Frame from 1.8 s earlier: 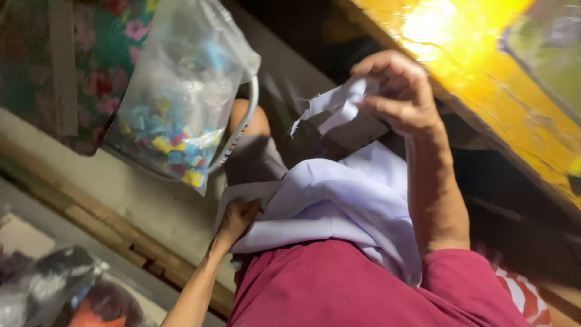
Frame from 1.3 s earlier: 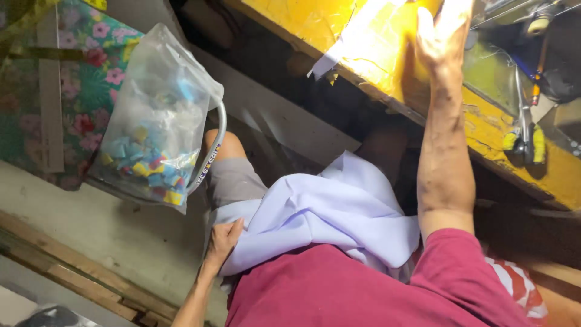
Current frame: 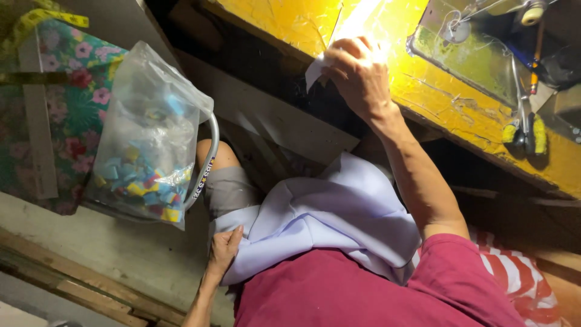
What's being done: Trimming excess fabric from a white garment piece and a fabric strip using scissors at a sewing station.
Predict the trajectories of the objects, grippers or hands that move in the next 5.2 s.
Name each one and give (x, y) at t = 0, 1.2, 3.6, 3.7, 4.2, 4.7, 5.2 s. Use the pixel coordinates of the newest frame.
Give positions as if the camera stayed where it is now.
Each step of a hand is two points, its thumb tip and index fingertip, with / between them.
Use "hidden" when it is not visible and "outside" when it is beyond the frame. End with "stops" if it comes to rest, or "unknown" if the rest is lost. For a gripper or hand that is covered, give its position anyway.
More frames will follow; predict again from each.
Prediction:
long white fabric strip: (343, 38) (403, 171) (314, 56) (324, 55) (446, 96) (460, 98) (464, 104)
left hand: (241, 229)/(227, 246) (247, 228)/(231, 242) (319, 27)/(321, 24) (343, 34)/(342, 38) (478, 40)/(480, 40) outside outside
right hand: (323, 64)/(326, 55) (429, 168)/(424, 168) (355, 59)/(353, 62) (370, 52)/(366, 50) (489, 86)/(486, 81) (499, 83)/(494, 85) (507, 92)/(495, 85)

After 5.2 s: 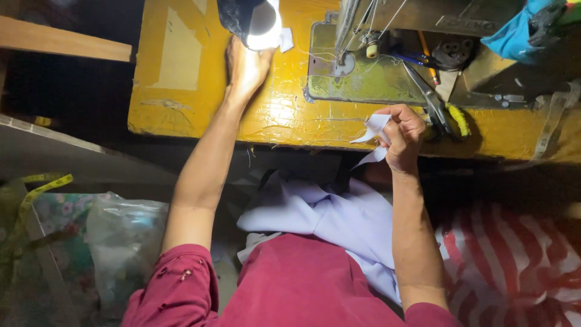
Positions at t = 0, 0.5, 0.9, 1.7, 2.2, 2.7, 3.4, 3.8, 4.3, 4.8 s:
short white fabric strip: (284, 39) (249, 72) (228, 76) (213, 79) (264, 85) (259, 94) (259, 94) (259, 94) (259, 94) (262, 101)
left hand: (271, 43)/(263, 31) (226, 52)/(226, 58) (177, 78)/(184, 60) (250, 77)/(247, 81) (245, 70)/(247, 75) (226, 70)/(223, 63) (360, 73)/(330, 51) (329, 64)/(327, 70) (262, 33)/(253, 16) (266, 95)/(257, 93)
right hand: (387, 123)/(379, 117) (398, 125)/(379, 118) (391, 124)/(377, 117) (390, 116)/(381, 115) (393, 104)/(375, 117) (387, 107)/(377, 119) (382, 109)/(377, 120) stops

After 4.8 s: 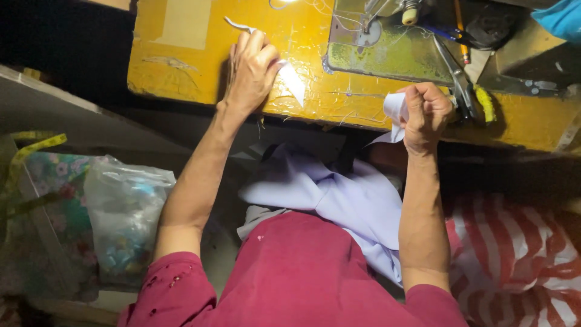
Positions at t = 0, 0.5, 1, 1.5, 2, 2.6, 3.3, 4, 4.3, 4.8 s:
long white fabric strip: (395, 112) (395, 130) (395, 149) (365, 126) (363, 132) (416, 128) (361, 136) (353, 150) (352, 145) (318, 151)
short white fabric strip: (281, 69) (303, 149) (349, 62) (335, 51) (333, 36) (326, 46) stops
left hand: (284, 63)/(275, 61) (303, 141)/(306, 134) (342, 56)/(339, 58) (326, 49)/(324, 46) (332, 52)/(337, 38) (373, 127)/(373, 141) (366, 150)/(370, 150) (341, 155)/(348, 161) (332, 156)/(336, 156) (315, 150)/(324, 144)
right hand: (412, 89)/(401, 98) (344, 130)/(341, 111) (376, 140)/(378, 127) (374, 84)/(362, 58) (369, 91)/(365, 61) (419, 101)/(414, 90) (395, 153)/(373, 137) (371, 138)/(379, 136) (383, 135)/(392, 134) (351, 170)/(357, 148)

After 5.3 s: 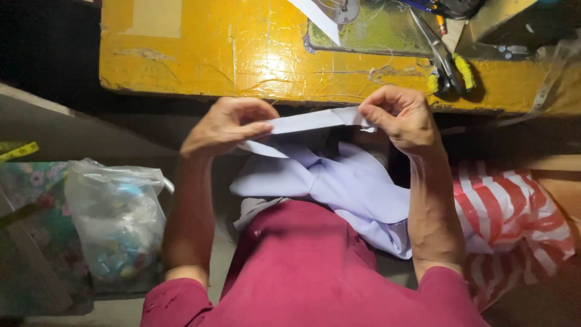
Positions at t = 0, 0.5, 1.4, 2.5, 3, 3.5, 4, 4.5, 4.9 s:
long white fabric strip: (309, 121) (305, 101) (307, 129) (306, 76) (291, 77) (305, 90) (327, 79) (332, 51) (329, 44)
left hand: (275, 128)/(279, 119) (221, 106)/(218, 95) (320, 114)/(324, 114) (244, 15)/outside (253, 8)/outside (318, 58)/(316, 23) (337, 81)/(331, 47) (321, 64)/(336, 42) (317, 59)/(333, 30)
right hand: (358, 109)/(359, 110) (396, 88)/(399, 90) (313, 135)/(312, 118) (350, 139)/(350, 132) (339, 163)/(335, 158) (346, 86)/(344, 78) (336, 55)/(338, 57) (344, 22)/(345, 20) (335, 17)/(338, 15)

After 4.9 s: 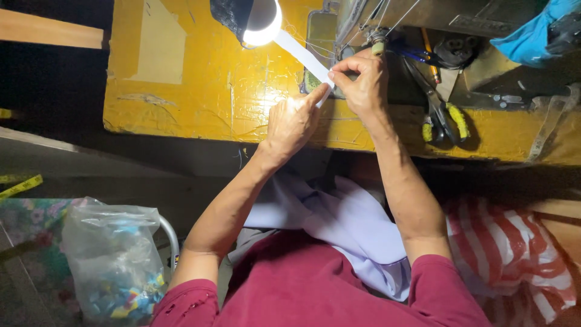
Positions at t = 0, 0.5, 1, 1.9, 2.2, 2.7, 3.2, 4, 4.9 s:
long white fabric strip: (324, 96) (326, 96) (329, 88) (325, 90) (327, 87) (286, 145) (283, 140) stops
short white fabric strip: (300, 52) (300, 52) (300, 52) (300, 52) (299, 51) (301, 43) (302, 39) stops
left hand: (312, 110)/(327, 85) (314, 108)/(329, 83) (315, 110)/(325, 88) (318, 105)/(325, 88) (317, 97)/(329, 86) (317, 96)/(331, 81) (319, 88)/(332, 75) (318, 83)/(333, 72) (319, 83)/(332, 72)
right hand: (330, 72)/(333, 70) (329, 72)/(333, 71) (346, 68)/(344, 68) (346, 94)/(331, 88) (349, 94)/(331, 89) (351, 89)/(334, 84) (354, 86)/(335, 77) (462, 99)/(466, 90) (515, 109)/(536, 92)

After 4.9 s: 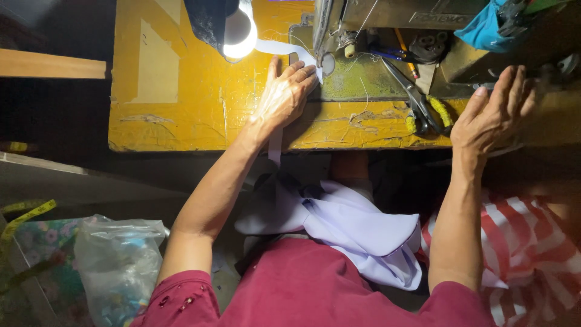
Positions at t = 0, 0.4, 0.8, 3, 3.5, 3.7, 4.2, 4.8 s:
long white fabric strip: (275, 145) (274, 143) (275, 139) (282, 109) (282, 113) (282, 112) (271, 124) (269, 133)
short white fabric strip: (284, 47) (282, 45) (282, 44) (260, 53) (283, 41) (275, 40) (247, 71) (246, 83)
yellow-handled scissors: (418, 98) (418, 98) (418, 98) (418, 98) (418, 98) (418, 98) (410, 101) (413, 114)
left hand: (306, 86)/(317, 74) (304, 81)/(316, 71) (300, 77)/(316, 66) (301, 43)/(305, 42) (295, 41)/(295, 36) (284, 38)/(282, 32) (242, 76)/(236, 63) (253, 85)/(243, 73)

